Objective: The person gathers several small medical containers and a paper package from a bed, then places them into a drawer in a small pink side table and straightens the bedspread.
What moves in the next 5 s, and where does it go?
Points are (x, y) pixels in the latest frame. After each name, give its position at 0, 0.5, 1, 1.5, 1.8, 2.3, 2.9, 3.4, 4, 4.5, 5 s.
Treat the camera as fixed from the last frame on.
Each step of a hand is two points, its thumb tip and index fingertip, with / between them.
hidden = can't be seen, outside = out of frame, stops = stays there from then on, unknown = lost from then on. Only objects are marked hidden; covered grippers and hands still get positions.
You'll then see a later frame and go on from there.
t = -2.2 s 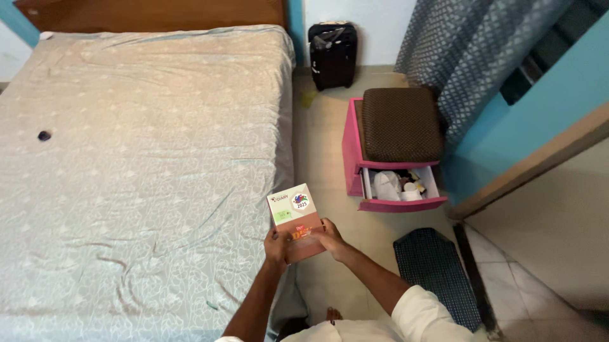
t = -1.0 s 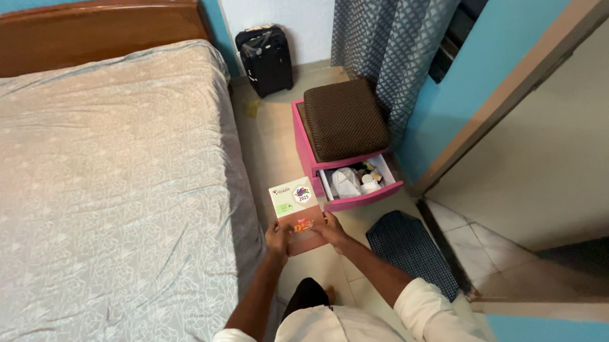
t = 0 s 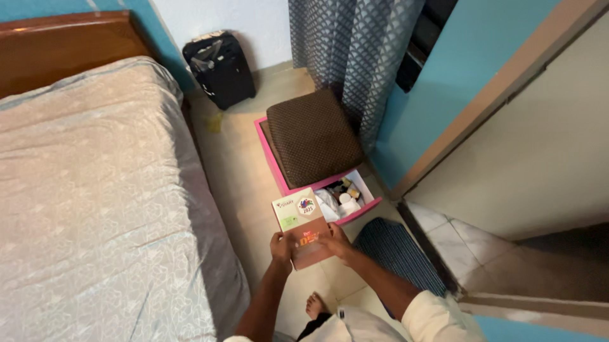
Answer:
brown and cream paper package: (304, 227) (318, 214) (338, 205) (339, 219) (341, 222) (343, 218) (340, 218) (341, 213) stops
left hand: (290, 230)/(289, 231) (307, 217)/(306, 218) (333, 207)/(325, 208) (343, 226)/(336, 229) (346, 230)/(344, 230) (344, 227)/(349, 226) (340, 226)/(345, 225) (342, 224)/(343, 225) (338, 215)/(338, 216) (335, 227)/(335, 228) (319, 257)/(319, 256)
right hand: (317, 238)/(320, 228) (334, 218)/(334, 211) (357, 201)/(351, 188) (355, 204)/(345, 192) (354, 205)/(341, 195) (352, 202)/(339, 196) (348, 203)/(336, 195) (351, 201)/(344, 196) (350, 216)/(345, 213) (352, 230)/(346, 225) (342, 254)/(335, 250)

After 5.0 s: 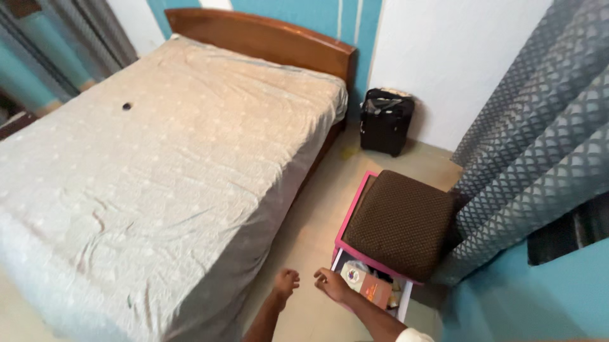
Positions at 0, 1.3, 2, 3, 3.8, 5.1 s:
left hand: (298, 269)/(301, 271) (170, 319)/(174, 316) outside outside outside outside
right hand: (313, 284)/(313, 278) (182, 339)/(176, 333) outside outside outside outside

